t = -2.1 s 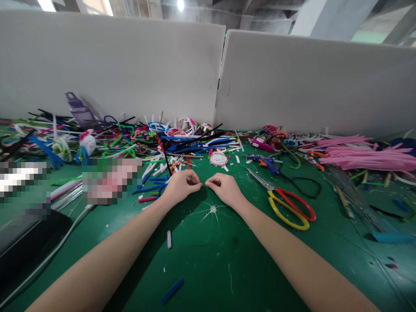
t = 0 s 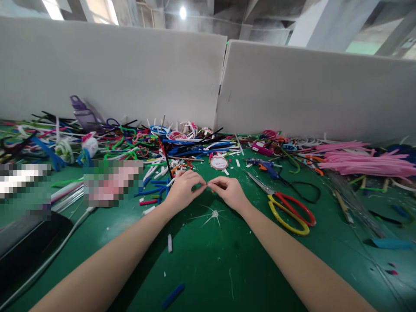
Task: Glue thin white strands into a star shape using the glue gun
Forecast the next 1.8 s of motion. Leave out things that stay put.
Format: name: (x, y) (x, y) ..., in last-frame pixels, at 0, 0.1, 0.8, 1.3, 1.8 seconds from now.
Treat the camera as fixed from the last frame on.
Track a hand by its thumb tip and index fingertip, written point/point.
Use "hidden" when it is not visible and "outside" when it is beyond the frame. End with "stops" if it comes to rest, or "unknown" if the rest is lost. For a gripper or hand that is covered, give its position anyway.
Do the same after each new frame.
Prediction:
thin white glue strand: (207, 185) (208, 180) (235, 169) hidden hidden
left hand: (206, 185)/(205, 187) (200, 180)/(200, 182) (194, 185)/(198, 182) (180, 171)/(188, 159) (193, 189)/(196, 187)
right hand: (210, 184)/(208, 185) (213, 179)/(212, 175) (240, 173)/(235, 172) (204, 191)/(200, 180) (228, 175)/(223, 174)

